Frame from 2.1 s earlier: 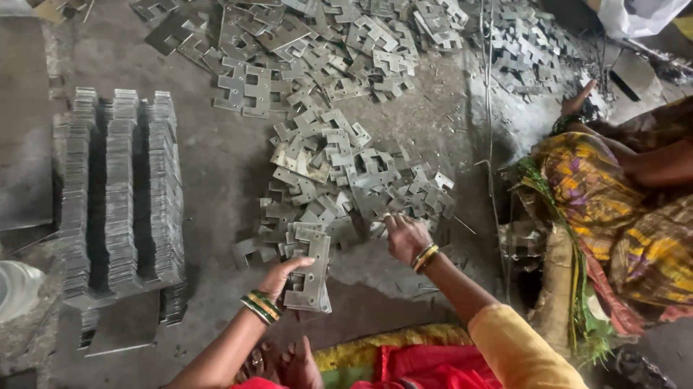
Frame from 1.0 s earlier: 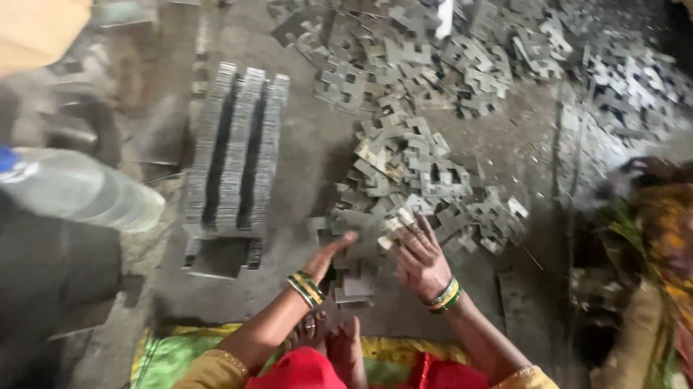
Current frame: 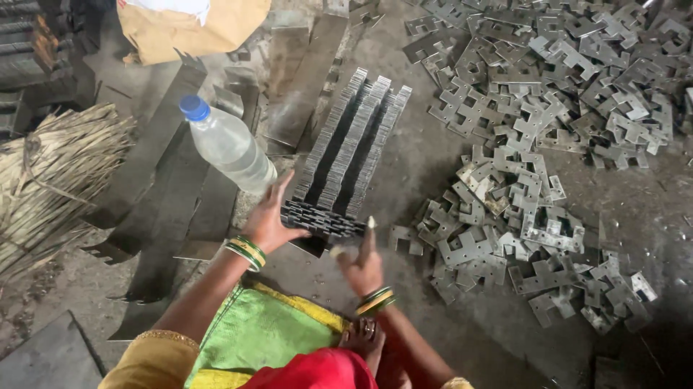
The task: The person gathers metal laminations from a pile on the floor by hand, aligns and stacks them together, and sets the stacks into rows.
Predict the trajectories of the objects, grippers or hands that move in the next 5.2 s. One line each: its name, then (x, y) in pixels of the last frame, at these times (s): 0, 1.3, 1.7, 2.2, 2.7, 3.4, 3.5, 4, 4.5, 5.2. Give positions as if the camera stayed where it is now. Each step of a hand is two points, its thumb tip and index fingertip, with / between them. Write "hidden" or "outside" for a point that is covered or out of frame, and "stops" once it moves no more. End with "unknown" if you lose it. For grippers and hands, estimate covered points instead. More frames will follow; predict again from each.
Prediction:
left hand: (307, 235)/(294, 167) (314, 244)/(324, 176) (433, 153)/(452, 107) (488, 177)/(495, 182) (513, 181)/(527, 185) (486, 217)/(489, 224) (483, 219)/(485, 228) (476, 234)/(480, 237) (482, 240)/(472, 231) (435, 297)/(445, 234)
right hand: (346, 251)/(368, 224) (396, 319)/(404, 286) outside/(622, 388) outside/(663, 363) (478, 319)/(494, 288) (431, 324)/(425, 290) (426, 327)/(422, 304) (424, 358)/(421, 327) (452, 341)/(459, 319) (585, 281)/(590, 250)

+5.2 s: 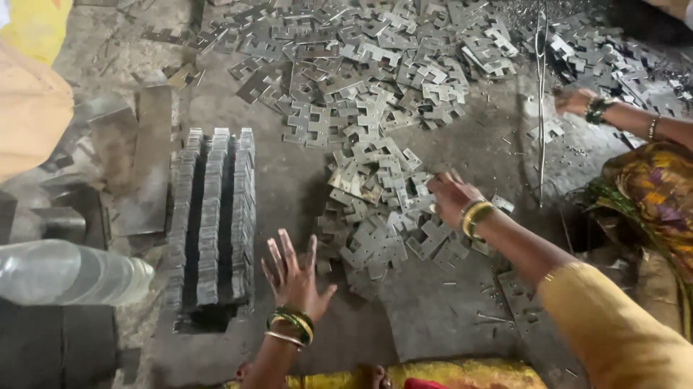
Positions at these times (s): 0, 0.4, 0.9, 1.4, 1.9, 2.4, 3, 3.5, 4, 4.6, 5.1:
stack of notched metal laminations: hidden hidden (362, 235) (358, 256) (330, 266) (328, 261) (330, 272) (331, 269) (325, 262) (320, 272) (308, 267)
left hand: (335, 288)/(312, 230) (368, 262)/(355, 242) (364, 240)/(352, 228) (351, 247)/(347, 243) (332, 246)/(336, 241) (324, 241)/(318, 227) (308, 246)/(313, 244) (302, 242)/(309, 242) (279, 247)/(317, 239) (286, 247)/(311, 246) (282, 244)/(312, 243)
right hand: (438, 207)/(429, 182) (426, 210)/(416, 194) (427, 215)/(418, 197) (377, 246)/(375, 226) (385, 217)/(369, 203) (379, 216)/(363, 202) (368, 236)/(369, 219) (357, 228)/(363, 210) (356, 216)/(370, 188) (344, 230)/(319, 224) (359, 237)/(335, 229)

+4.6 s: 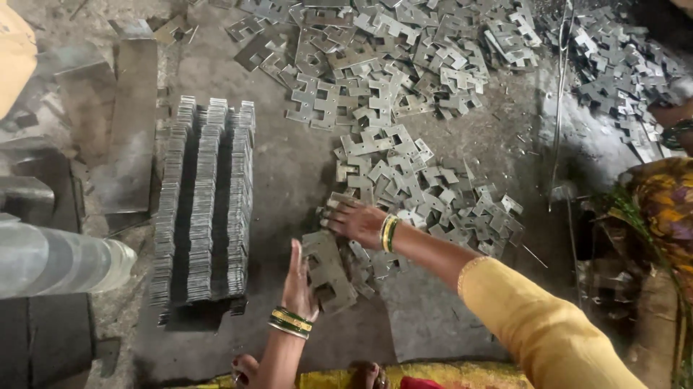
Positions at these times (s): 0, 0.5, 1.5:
right hand: (354, 226)/(327, 217) (374, 238)/(350, 229) (394, 272)/(384, 250)

